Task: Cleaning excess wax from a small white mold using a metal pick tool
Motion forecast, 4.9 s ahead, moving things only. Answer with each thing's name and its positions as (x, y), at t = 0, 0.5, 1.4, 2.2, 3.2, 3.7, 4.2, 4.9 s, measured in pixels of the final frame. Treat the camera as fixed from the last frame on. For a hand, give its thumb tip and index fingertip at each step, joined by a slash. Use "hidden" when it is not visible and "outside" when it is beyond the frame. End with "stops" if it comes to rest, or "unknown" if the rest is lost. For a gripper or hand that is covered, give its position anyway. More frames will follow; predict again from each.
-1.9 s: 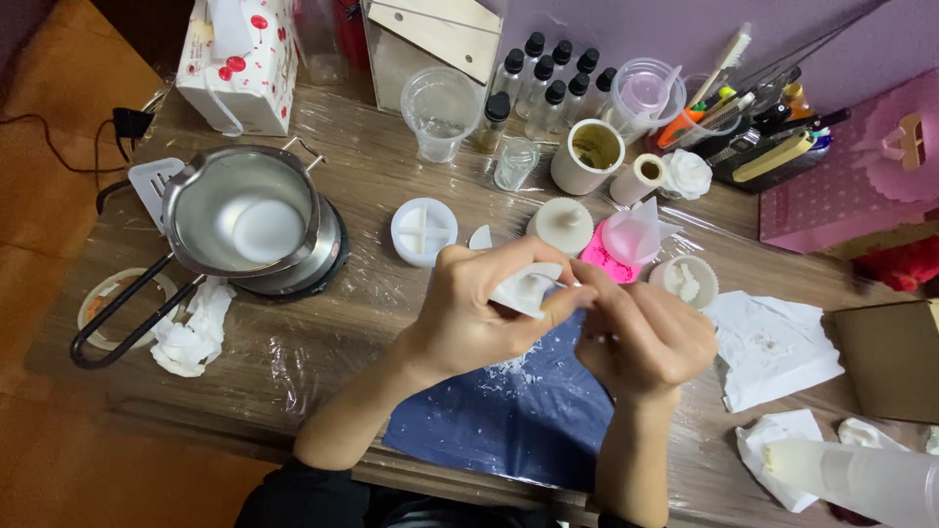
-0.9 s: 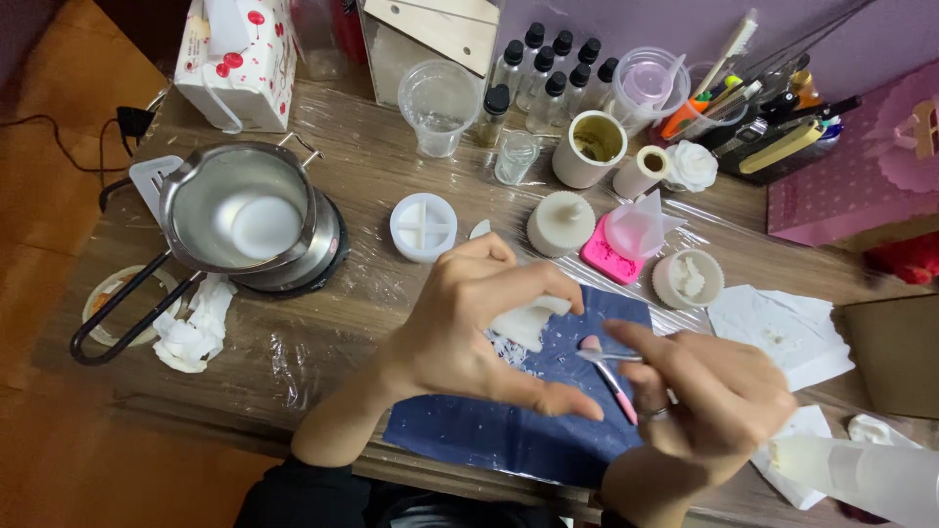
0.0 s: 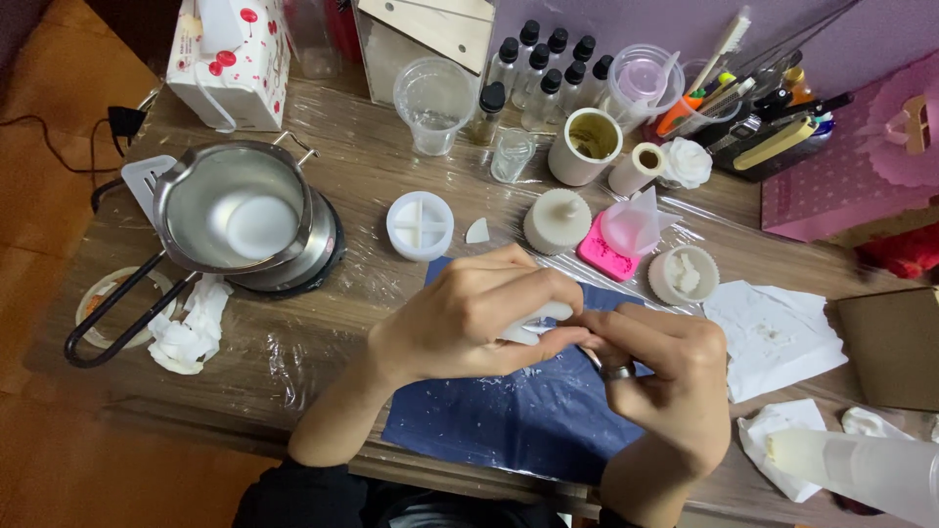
white wedge-shaped wax piece: (534, 323) (532, 317) (534, 317) (523, 282) (523, 316) (519, 312) (523, 297) (532, 335)
metal pick tool: (555, 329) (554, 313) (565, 329) (547, 279) (565, 337) (537, 319) (563, 293) (553, 339)
left hand: (586, 336)/(574, 307) (593, 321)/(579, 299) (564, 354)/(560, 301) (562, 280)/(569, 280) (562, 352)/(556, 307) (565, 330)/(552, 300) (571, 309)/(566, 291) (583, 357)/(566, 320)
right hand: (615, 347)/(576, 325) (612, 320)/(580, 308) (604, 349)/(568, 334) (584, 284)/(568, 307) (629, 398)/(551, 326) (609, 344)/(558, 307) (619, 297)/(576, 299) (618, 386)/(605, 383)

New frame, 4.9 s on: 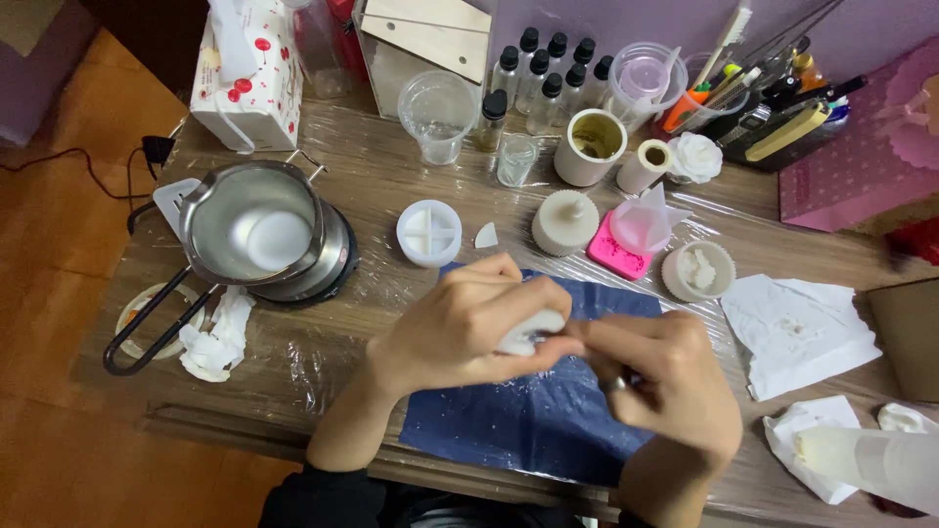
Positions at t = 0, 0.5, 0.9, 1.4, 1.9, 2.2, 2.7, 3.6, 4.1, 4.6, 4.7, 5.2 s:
white wedge-shaped wax piece: (528, 331) (521, 309) (505, 311) (514, 312) (525, 301) (498, 296) (476, 289) (480, 308) (431, 274) (453, 284) (460, 289) (506, 323)
metal pick tool: (555, 336) (554, 300) (559, 327) (563, 317) (563, 296) (585, 315) (593, 316) (582, 321) (580, 322) (602, 341) (610, 342) (586, 341)
left hand: (579, 351)/(560, 316) (576, 305)/(558, 303) (557, 355)/(538, 294) (563, 325)/(550, 295) (591, 309)/(571, 299) (577, 367)/(543, 295) (548, 307)/(522, 284) (565, 319)/(526, 302) (508, 269)/(467, 252) (519, 271)/(484, 268) (520, 277)/(490, 271) (571, 374)/(581, 304)
right hand: (620, 380)/(607, 378) (622, 307)/(576, 300) (614, 349)/(556, 321) (613, 316)/(560, 303) (643, 300)/(585, 275) (607, 357)/(594, 285) (603, 330)/(607, 290) (602, 326)/(598, 295) (622, 331)/(603, 303) (609, 345)/(614, 304) (617, 349)/(624, 302) (609, 351)/(600, 313)

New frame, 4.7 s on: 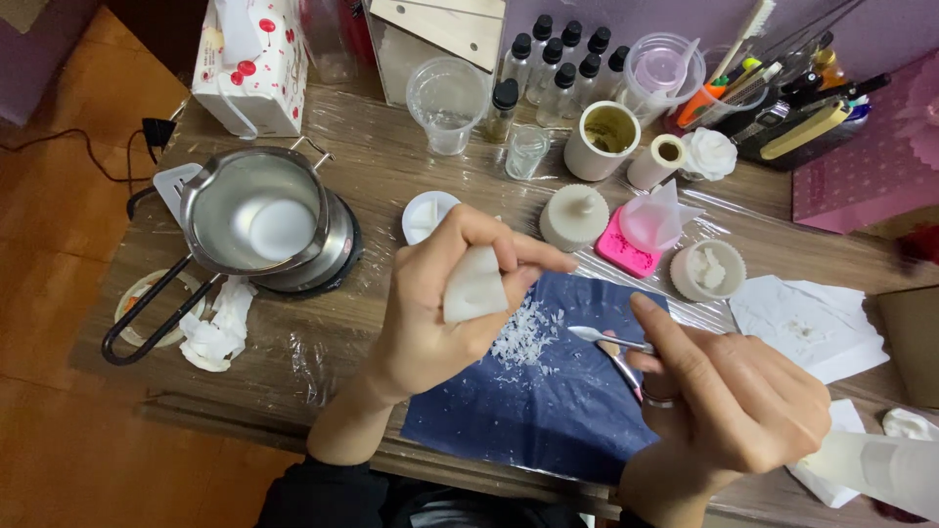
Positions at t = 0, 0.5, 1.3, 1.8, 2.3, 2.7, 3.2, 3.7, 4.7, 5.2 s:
white wedge-shaped wax piece: (475, 286) (521, 322) (548, 318) (538, 313) (527, 320) (526, 336) (510, 319) (518, 319) (504, 315) (511, 307)
metal pick tool: (628, 345) (603, 343) (585, 336) (590, 323) (539, 329) (562, 345) (573, 342) (530, 326) (515, 321) (566, 331)
left hand: (538, 275)/(508, 268) (587, 377)/(601, 304) (604, 368)/(601, 304) (606, 347)/(584, 301) (575, 321)/(561, 323) (596, 365)/(573, 333) (561, 299)/(549, 305) (554, 310)/(552, 317) (534, 316)/(528, 315) (557, 302)/(549, 294)
right hand: (636, 352)/(643, 303) (627, 354)/(617, 314) (656, 341)/(604, 316) (627, 337)/(613, 304) (613, 335)/(583, 324) (617, 356)/(602, 327) (609, 344)/(582, 319) (593, 347)/(575, 320) (577, 348)/(561, 317) (610, 330)/(574, 307)

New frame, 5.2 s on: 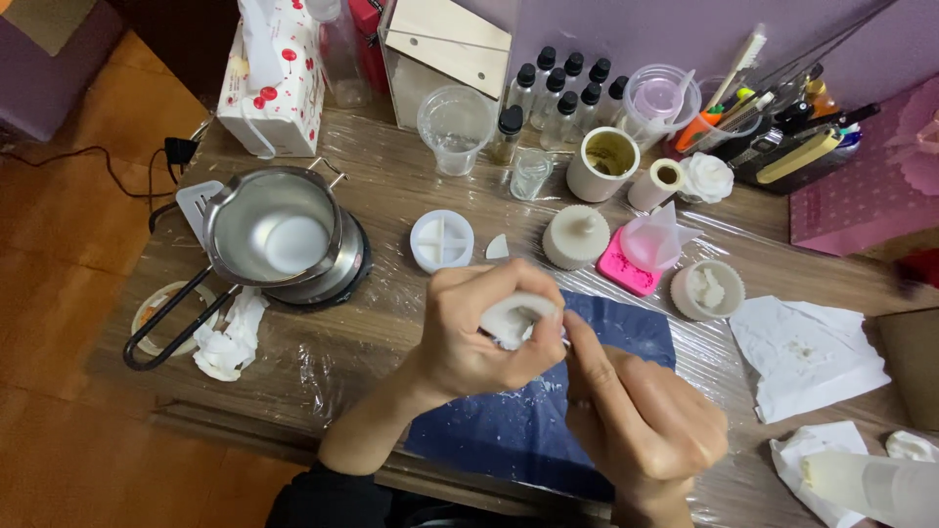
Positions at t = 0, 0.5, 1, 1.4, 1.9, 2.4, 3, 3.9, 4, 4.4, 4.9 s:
white wedge-shaped wax piece: (514, 318) (513, 324) (509, 347) (505, 317) (505, 330) (519, 330) (510, 310) (511, 326) (508, 328) (511, 330) (469, 355)
metal pick tool: (565, 342) (521, 333) (547, 370) (517, 326) (541, 354) (580, 343) (526, 316) (528, 333) (524, 336) (561, 339) (521, 355)
left hand: (556, 314)/(549, 306) (547, 326)/(535, 332) (539, 355)/(541, 351) (536, 309)/(533, 306) (537, 334)/(532, 340) (580, 357)/(564, 312) (554, 307)/(540, 311) (563, 321)/(541, 325) (564, 323)/(540, 327) (490, 365)/(574, 313) (447, 382)/(521, 331)
right hand: (606, 342)/(573, 319) (591, 364)/(556, 328) (564, 391)/(560, 353) (583, 360)/(558, 324) (567, 377)/(553, 339) (628, 340)/(594, 319) (583, 332)/(568, 314) (584, 366)/(552, 329) (576, 385)/(567, 389) (576, 345)/(563, 325) (553, 348)/(532, 332)

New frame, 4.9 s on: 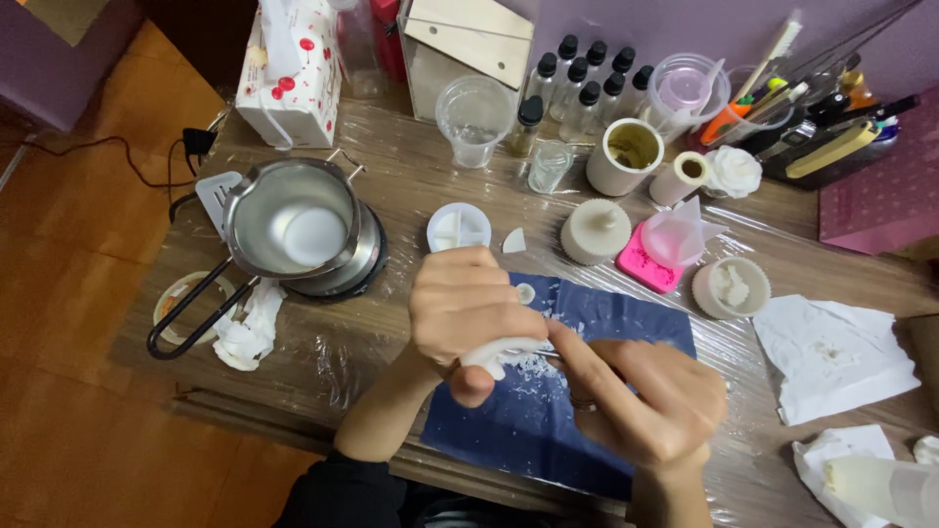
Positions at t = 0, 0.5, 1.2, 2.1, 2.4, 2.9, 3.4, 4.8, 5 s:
white wedge-shaped wax piece: (496, 353) (527, 308) (493, 322) (496, 330) (437, 284) (447, 343) (453, 372) (569, 373) (583, 398)
metal pick tool: (546, 353) (570, 342) (528, 338) (508, 343) (565, 347) (622, 352) (585, 338) (674, 369) (702, 361)
left hand: (476, 382)/(547, 329) (493, 310)/(550, 310) (448, 297)/(530, 318) (458, 311)/(530, 339) (482, 268)/(482, 298) (467, 334)/(460, 321) (479, 358)/(486, 350) (637, 366)/(624, 374) (654, 397)/(621, 393)
right hand: (579, 347)/(556, 330) (590, 353)/(584, 326) (550, 343)/(541, 323) (514, 348)/(500, 370) (575, 365)/(581, 360) (599, 354)/(623, 363) (642, 359)/(592, 341) (656, 371)/(664, 377) (708, 360)/(704, 371)

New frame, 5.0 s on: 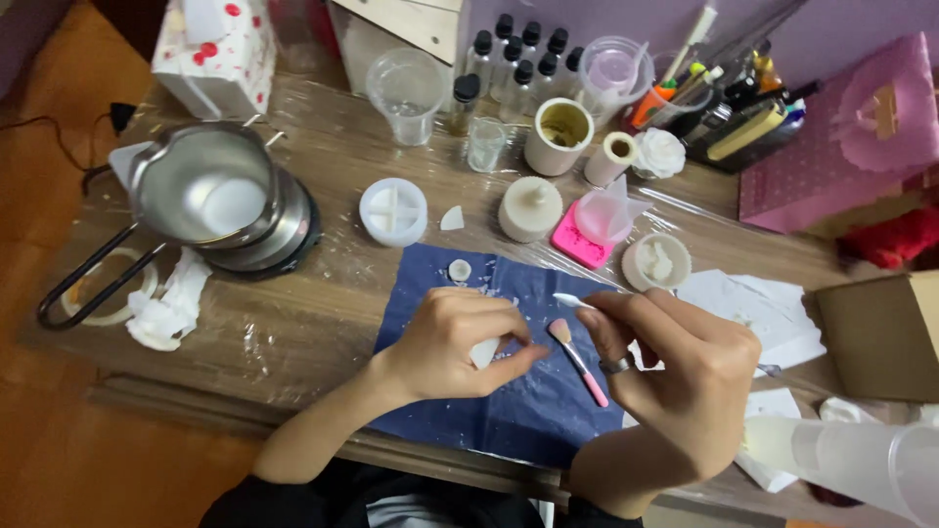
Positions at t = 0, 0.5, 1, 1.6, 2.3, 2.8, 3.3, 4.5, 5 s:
white wedge-shaped wax piece: (484, 351) (439, 262) (412, 240) (406, 258) (399, 274) (392, 273) (394, 270) (430, 224) (458, 203)
metal pick tool: (584, 305) (531, 300) (455, 290) (448, 317) (439, 319) (443, 323) (454, 327) (440, 253) (472, 221)
left hand: (549, 346)/(521, 345) (415, 198)/(484, 258) (376, 168)/(459, 239) (359, 200)/(485, 285) (349, 210)/(468, 288) (350, 209)/(467, 288) (360, 209)/(468, 295) (400, 164)/(460, 232) (425, 144)/(489, 205)
right hand: (589, 303)/(587, 315) (535, 312)/(526, 288) (461, 299)/(452, 279) (461, 339)/(447, 316) (447, 335)/(492, 364) (449, 342)/(491, 373) (460, 344)/(503, 376) (440, 263)/(468, 313) (471, 234)/(494, 278)

